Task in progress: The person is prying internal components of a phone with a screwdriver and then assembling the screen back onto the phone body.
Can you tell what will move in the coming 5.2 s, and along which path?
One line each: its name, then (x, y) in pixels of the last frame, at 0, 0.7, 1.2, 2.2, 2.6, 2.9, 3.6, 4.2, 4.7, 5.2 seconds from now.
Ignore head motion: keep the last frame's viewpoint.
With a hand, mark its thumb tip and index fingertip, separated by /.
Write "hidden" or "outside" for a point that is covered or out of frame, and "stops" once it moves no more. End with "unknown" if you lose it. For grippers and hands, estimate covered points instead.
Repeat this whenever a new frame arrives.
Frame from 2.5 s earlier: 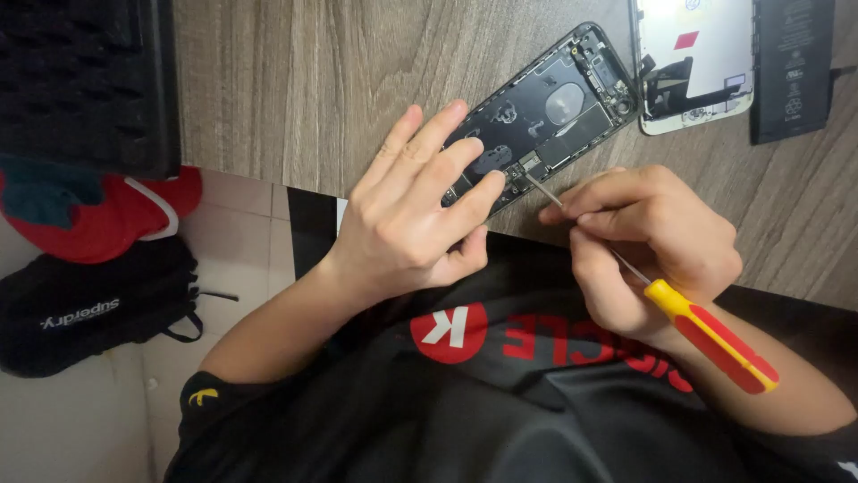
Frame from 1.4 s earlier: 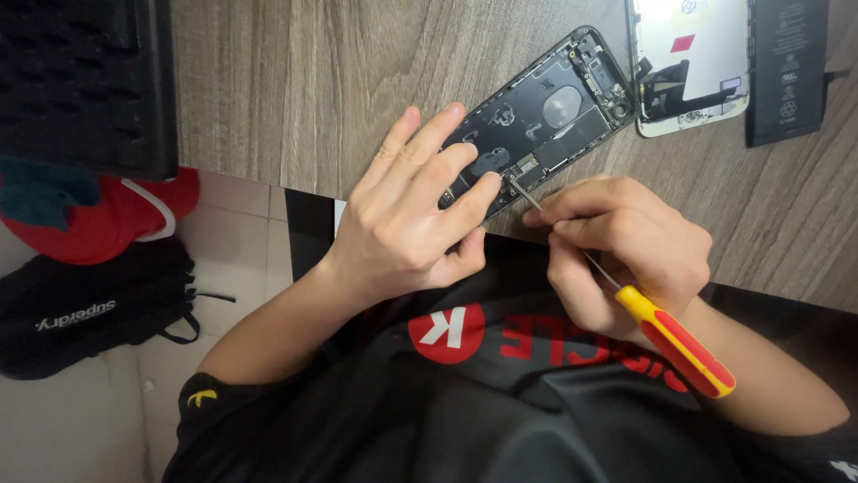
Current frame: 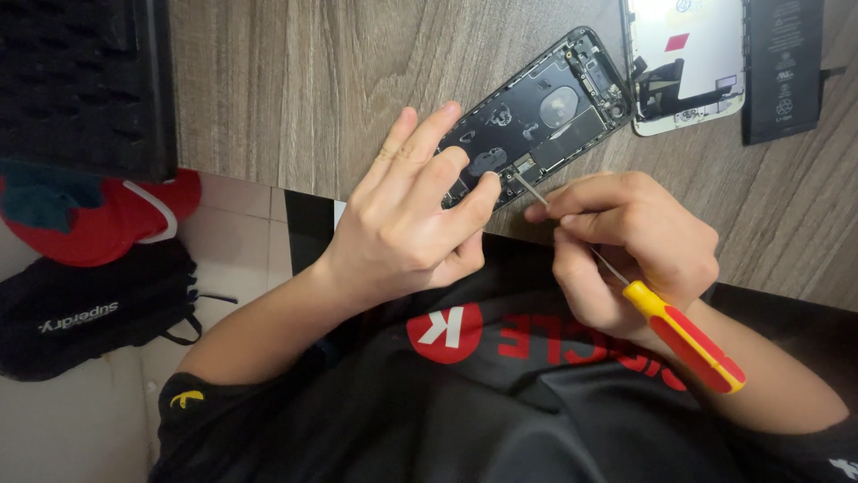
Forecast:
yellow and red screwdriver: (635, 291) (562, 422) (645, 298) (619, 296) (642, 292) (630, 293) (621, 296) (630, 297) stops
right hand: (568, 208)/(570, 242) (575, 445)/(582, 437) (572, 224)/(571, 248) (552, 227)/(550, 246) (571, 220)/(569, 243) (562, 219)/(561, 243) (557, 224)/(552, 246) (566, 219)/(561, 241) stops

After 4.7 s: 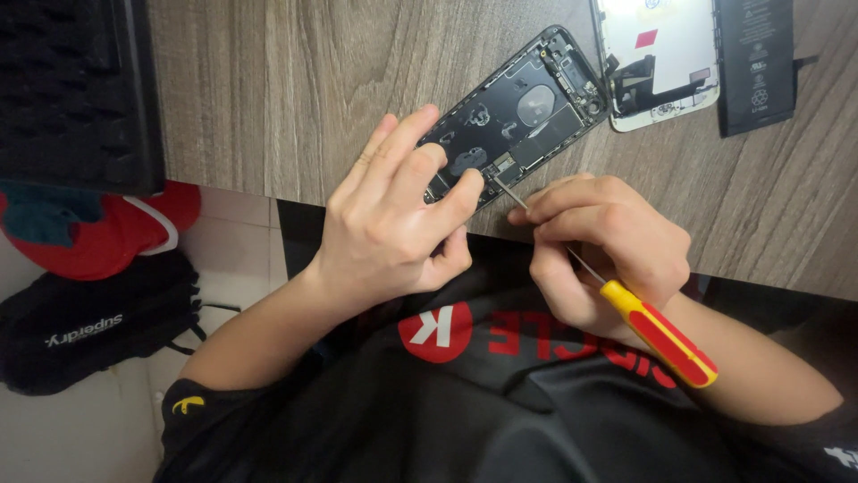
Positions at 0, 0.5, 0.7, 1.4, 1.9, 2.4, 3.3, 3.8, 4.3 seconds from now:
yellow and red screwdriver: (611, 290) (614, 287) (615, 286) (609, 284) (601, 287) (585, 298) (610, 287) (617, 282) (620, 282)
right hand: (545, 216)/(543, 236) (544, 216)/(546, 238) (547, 214)/(547, 242) (539, 220)/(540, 241) (536, 221)/(532, 244) (529, 223)/(527, 248) (537, 221)/(549, 243) (547, 214)/(555, 239) (551, 213)/(560, 237)

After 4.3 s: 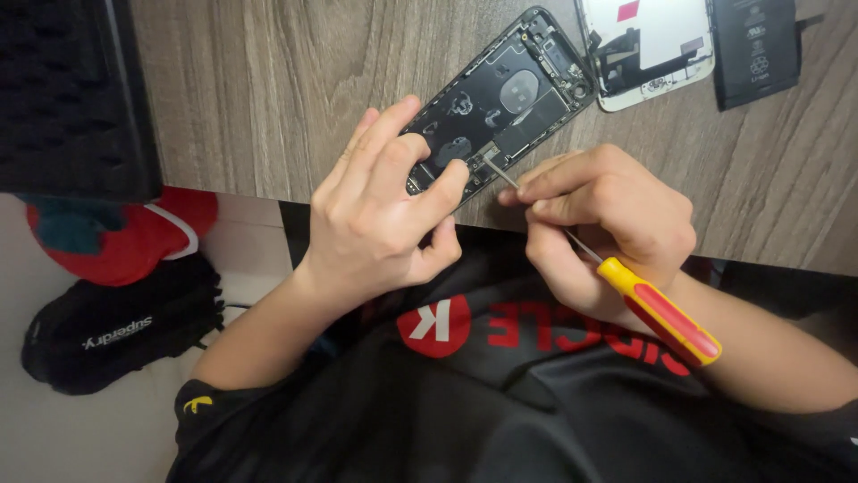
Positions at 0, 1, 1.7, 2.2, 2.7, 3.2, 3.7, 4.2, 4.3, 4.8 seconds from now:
yellow and red screwdriver: (607, 268) (596, 270) (586, 273) (576, 284) (556, 296) (581, 290) (571, 289) (571, 289) (588, 287) (574, 285)
right hand: (535, 199)/(543, 224) (524, 205)/(536, 232) (521, 210)/(528, 233) (517, 210)/(523, 239) (508, 220)/(526, 253) (517, 219)/(529, 242) (507, 221)/(522, 245) (511, 217)/(521, 243) (518, 224)/(530, 241) (514, 218)/(519, 239)

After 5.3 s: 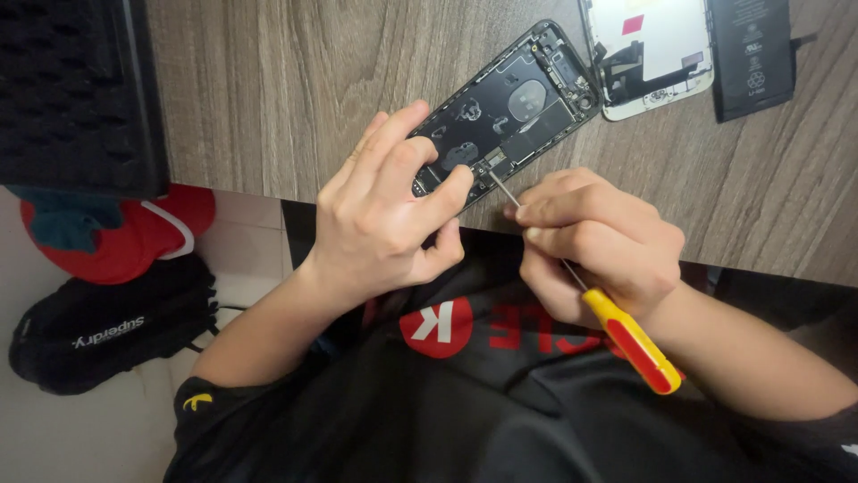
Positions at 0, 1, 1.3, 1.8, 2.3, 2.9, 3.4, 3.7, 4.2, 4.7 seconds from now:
open black phone body: (495, 127) (492, 128) (494, 128) (493, 127) (494, 127) (493, 130) (484, 148) (477, 145) (478, 151) (487, 158)
yellow and red screwdriver: (590, 294) (571, 291) (581, 292) (570, 290) (562, 296) (616, 300) (628, 306) (623, 306) (642, 300) (614, 195)
left hand: (445, 205)/(463, 178) (443, 205)/(460, 180) (443, 204)/(461, 178) (443, 205)/(460, 180) (441, 203)/(461, 178) (479, 215)/(457, 176) (442, 234)/(440, 182) (429, 232)/(432, 175) (413, 169)/(432, 176) (415, 187)/(423, 186)
right hand: (525, 226)/(538, 246) (508, 229)/(523, 248) (515, 227)/(530, 247) (510, 227)/(526, 250) (505, 246)/(531, 256) (556, 226)/(566, 245) (579, 254)/(600, 261) (586, 276)/(601, 261) (605, 248)/(623, 246) (581, 126)/(590, 111)

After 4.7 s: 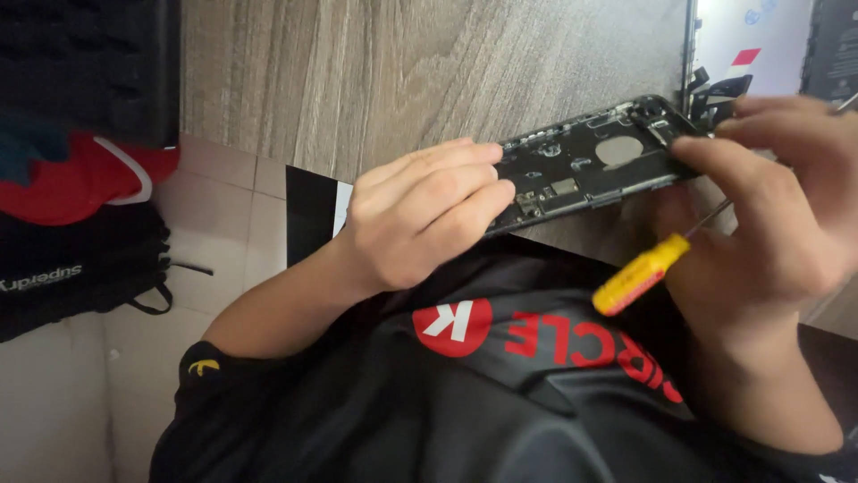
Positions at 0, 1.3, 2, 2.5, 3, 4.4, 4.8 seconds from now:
open black phone body: (574, 170) (640, 300) (640, 302) (669, 308) (689, 330) stops
yellow and red screwdriver: (694, 229) (755, 384) (757, 384) hidden hidden (736, 319) (730, 325)
left hand: (497, 190)/(505, 189) (568, 269)/(586, 316) (573, 267)/(577, 319) (586, 270)/(579, 316) (629, 307)/(605, 331) (643, 316)/(615, 341) (641, 321)/(613, 341)
right hand: (674, 153)/(686, 139) (732, 362)/(805, 327) (749, 343)/(810, 331) (827, 288)/(840, 294) outside outside/(757, 324) outside/(744, 330)

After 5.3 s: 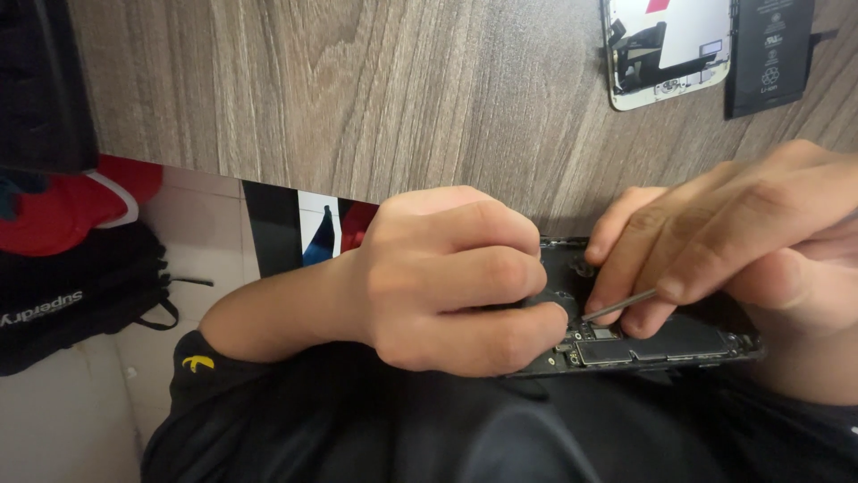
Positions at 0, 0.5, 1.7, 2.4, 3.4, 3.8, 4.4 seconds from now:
yellow and red screwdriver: (654, 293) (652, 292) (652, 297) (655, 299) (654, 300) (843, 214) (846, 214)
left hand: (555, 298)/(541, 318) (552, 296)/(540, 317) (547, 316)/(538, 324) (551, 316)/(539, 328) (553, 302)/(547, 319) (546, 321)/(547, 318) (549, 318)/(545, 324)

